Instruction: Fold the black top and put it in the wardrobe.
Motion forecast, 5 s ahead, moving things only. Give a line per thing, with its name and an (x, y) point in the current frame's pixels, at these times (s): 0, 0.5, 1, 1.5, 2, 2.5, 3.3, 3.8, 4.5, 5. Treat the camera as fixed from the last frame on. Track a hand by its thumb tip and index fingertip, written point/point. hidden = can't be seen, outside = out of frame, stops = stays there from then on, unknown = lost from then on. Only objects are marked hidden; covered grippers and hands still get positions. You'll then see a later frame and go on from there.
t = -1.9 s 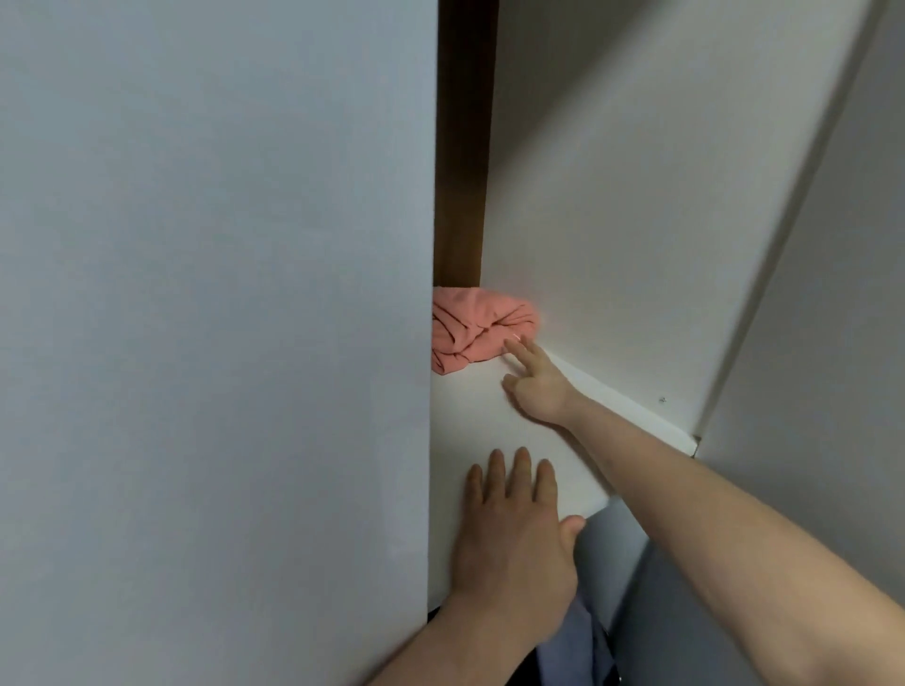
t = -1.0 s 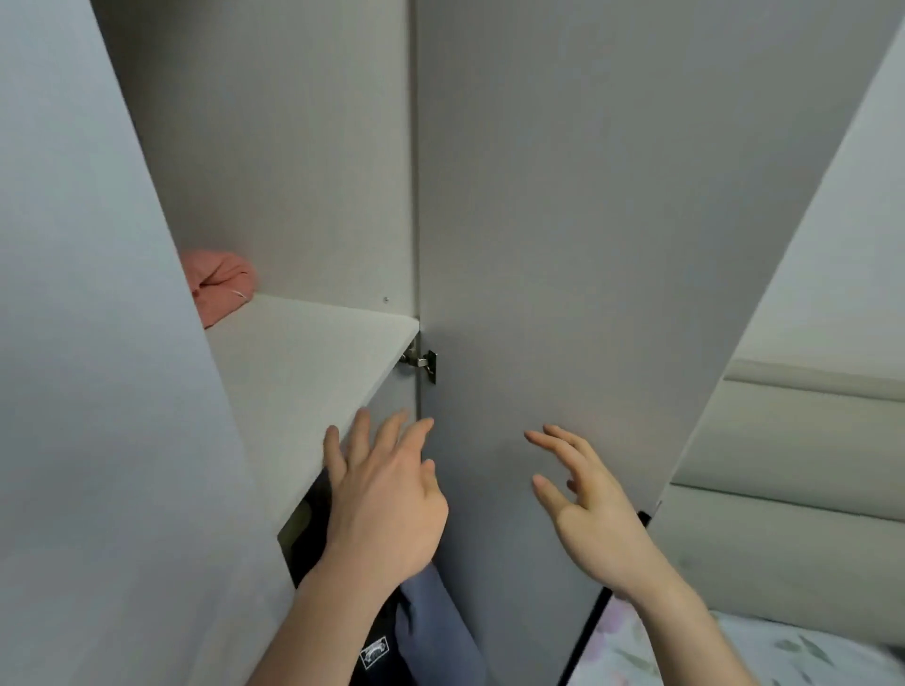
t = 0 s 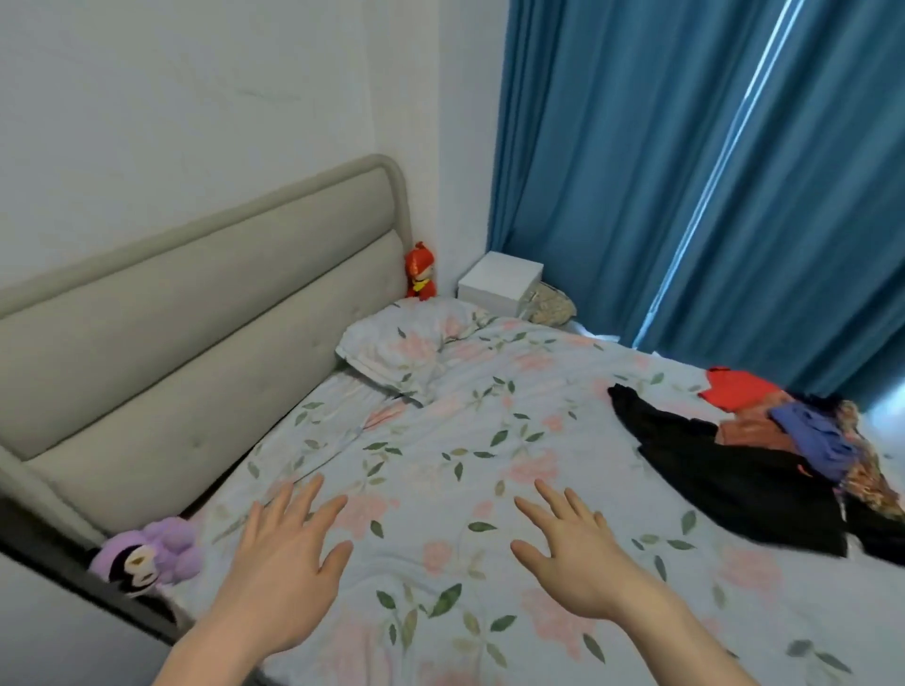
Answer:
black sweatshirt with teddy bear print: (756, 488) (756, 488) (756, 488) (756, 488) (756, 488) (756, 488) (756, 488) (756, 488) (766, 502) (797, 498)
left hand: (349, 527)/(345, 482) (556, 588)/(564, 538) outside outside outside outside outside outside outside outside
right hand: (513, 533)/(518, 488) outside outside unknown

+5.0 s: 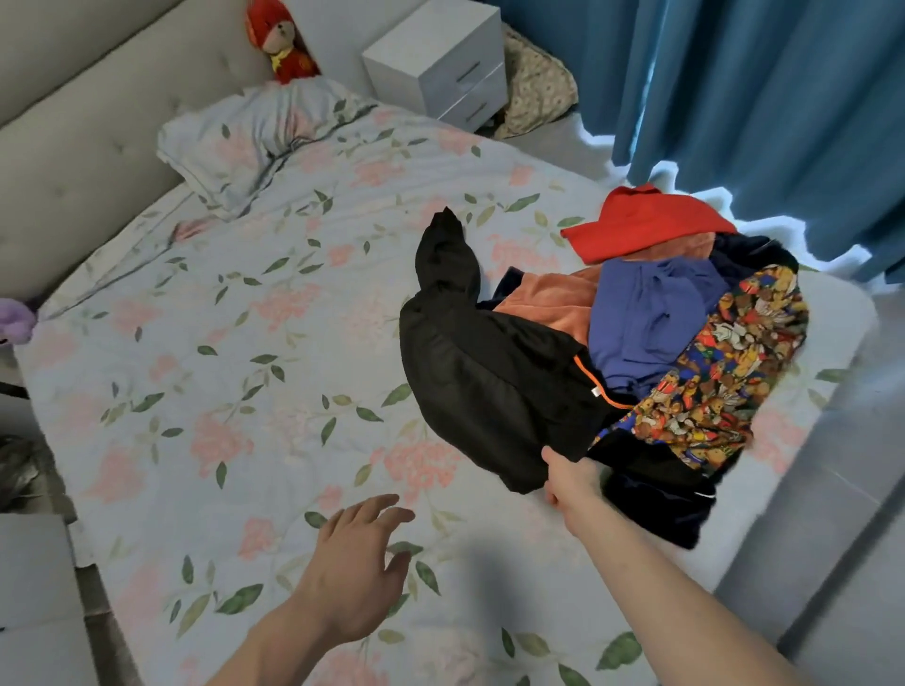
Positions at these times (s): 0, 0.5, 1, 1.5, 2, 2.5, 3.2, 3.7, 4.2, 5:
black sweatshirt with teddy bear print: (516, 389) (399, 557) outside outside outside outside outside outside hidden outside
left hand: (408, 541)/(416, 501) outside/(234, 641) outside unknown
right hand: (546, 450)/(556, 457) outside unknown

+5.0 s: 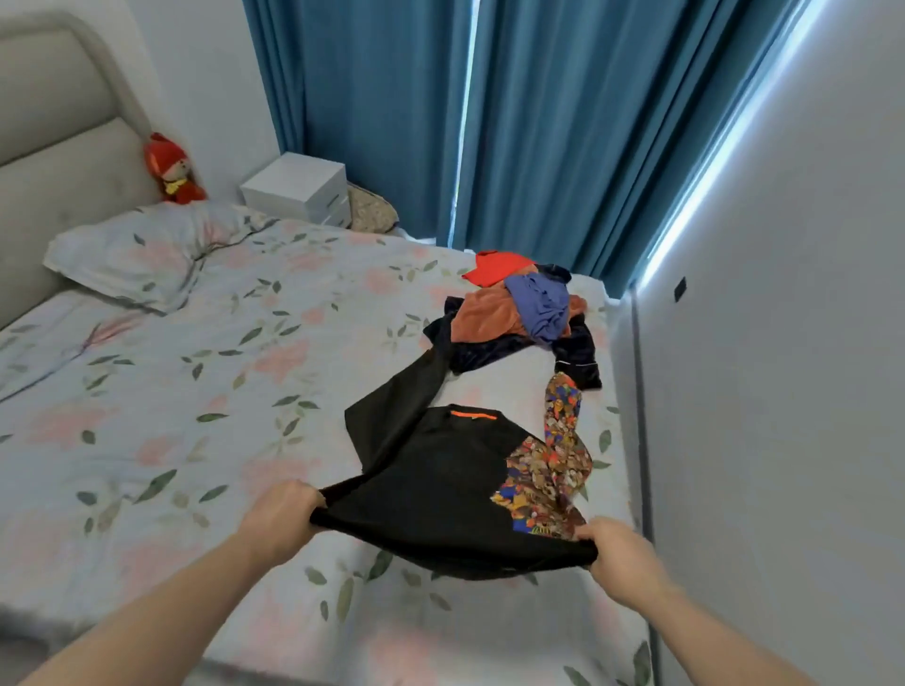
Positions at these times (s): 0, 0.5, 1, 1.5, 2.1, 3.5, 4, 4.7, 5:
black sweatshirt with teddy bear print: (460, 488) (446, 566) (450, 572) (451, 548) (449, 544) (456, 565) (456, 570) (459, 554) (459, 554)
left hand: (329, 519)/(301, 529) outside (355, 667)/(357, 654) (398, 480)/(394, 454) (401, 436)/(401, 413) (420, 610)/(427, 614) (422, 625)/(430, 620) (455, 525)/(410, 469) (456, 526)/(411, 469)
right hand: (587, 560)/(591, 566) outside outside (472, 566)/(515, 524) (458, 569)/(517, 531) (457, 571)/(514, 528) (457, 572)/(514, 530) (460, 571)/(515, 529) (507, 488)/(532, 469)

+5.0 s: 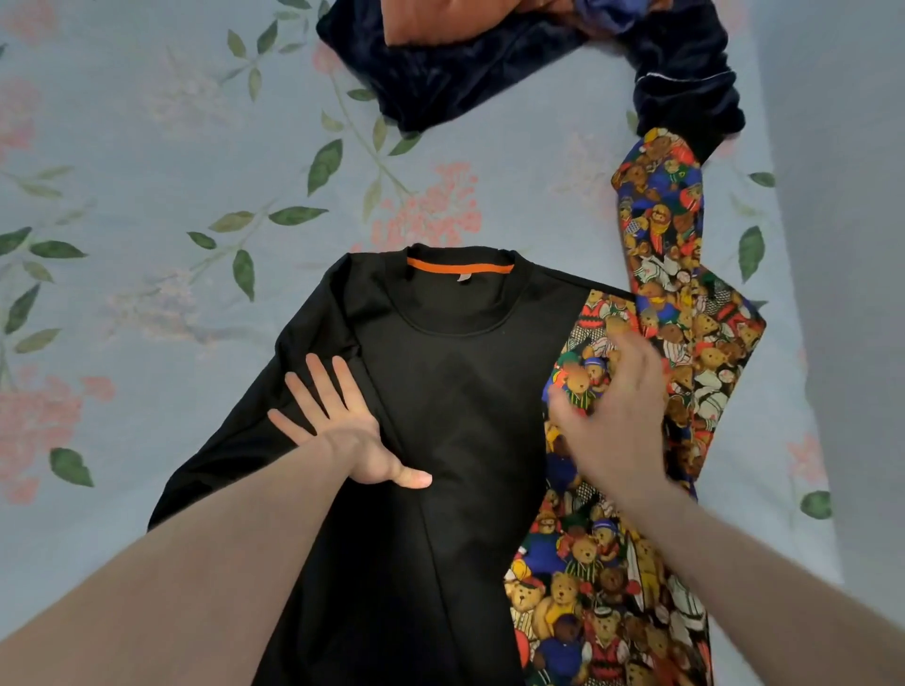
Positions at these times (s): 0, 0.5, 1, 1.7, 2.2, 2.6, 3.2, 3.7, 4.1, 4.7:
black sweatshirt with teddy bear print: (455, 509) (462, 499) (453, 542) (438, 569) (440, 553) (437, 550) (429, 570) (427, 559) (428, 561) (420, 580)
left hand: (441, 479)/(325, 361) (439, 476)/(325, 358) (428, 475)/(333, 366) outside/(436, 681) outside outside (313, 575)/(320, 567) outside outside (376, 513)/(333, 429)
right hand: (554, 386)/(616, 335) (685, 300)/(671, 289) (656, 327)/(633, 313) (590, 569)/(600, 520) outside/(518, 674) outside (495, 605)/(500, 544) outside outside (446, 541)/(504, 453)

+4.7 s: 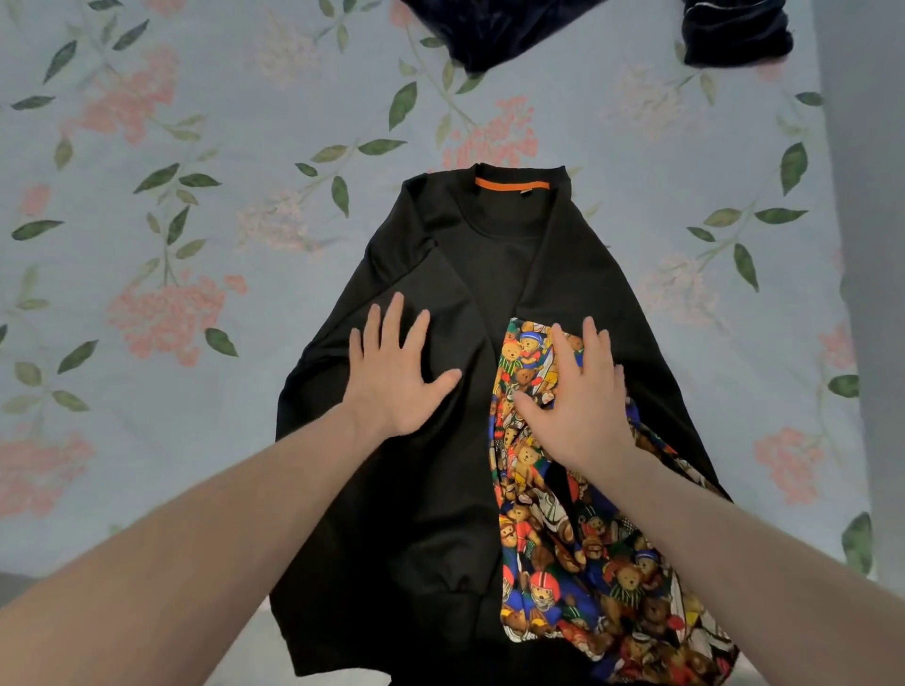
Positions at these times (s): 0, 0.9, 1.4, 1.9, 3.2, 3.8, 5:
black sweatshirt with teddy bear print: (488, 431) (488, 431) (488, 431) (494, 392) (494, 342) (494, 390) (495, 428)
left hand: (459, 364)/(422, 305) (486, 390)/(419, 315) (476, 381)/(425, 316) (422, 259)/(384, 231) (401, 174)/(391, 137) (367, 330)/(395, 310) (461, 403)/(411, 303)
right hand: (513, 386)/(561, 322) (489, 403)/(558, 332) (510, 383)/(555, 333) (555, 261)/(605, 240) (601, 173)/(605, 139) (653, 319)/(602, 311) (514, 374)/(590, 310)

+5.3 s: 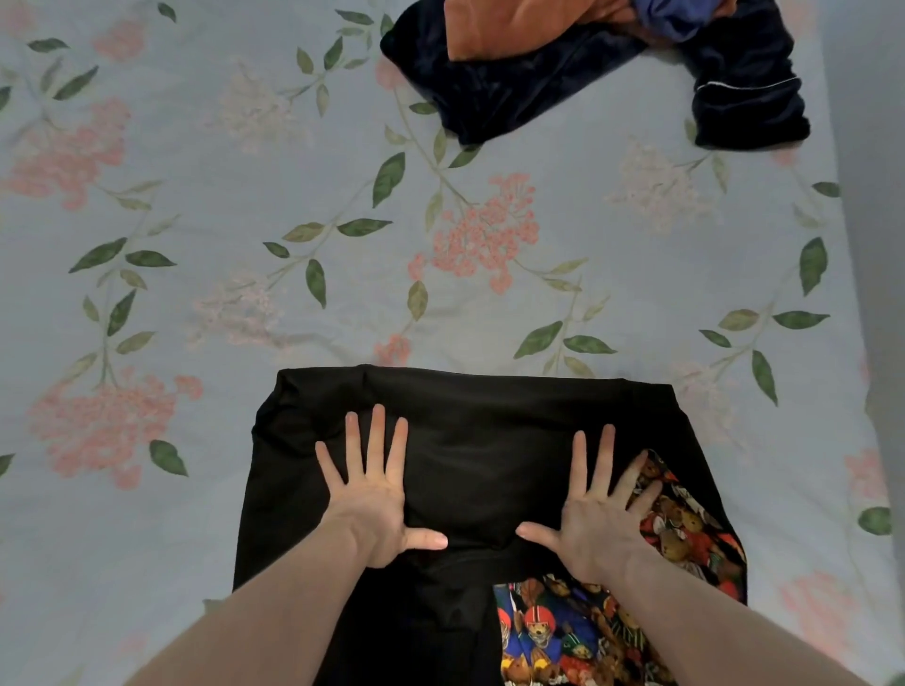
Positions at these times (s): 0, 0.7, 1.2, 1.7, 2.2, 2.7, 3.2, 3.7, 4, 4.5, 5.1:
black sweatshirt with teddy bear print: (488, 535) (488, 535) (485, 531) (488, 545) (496, 447) stops
left hand: (451, 534)/(390, 420) (387, 536)/(362, 478) outside (233, 672)/(232, 648) (241, 408)/(264, 392) (486, 494)/(477, 413) (496, 416)/(460, 345) (495, 407)/(461, 339) (496, 408)/(462, 339) (535, 469)/(556, 399) (567, 499)/(563, 424)
right hand: (518, 504)/(593, 433) (559, 534)/(592, 473) outside outside (763, 426)/(727, 420) (588, 446)/(631, 388) (567, 419)/(627, 374) (566, 413)/(631, 371) (563, 418)/(628, 371) (675, 437)/(736, 404) (692, 460)/(688, 455)

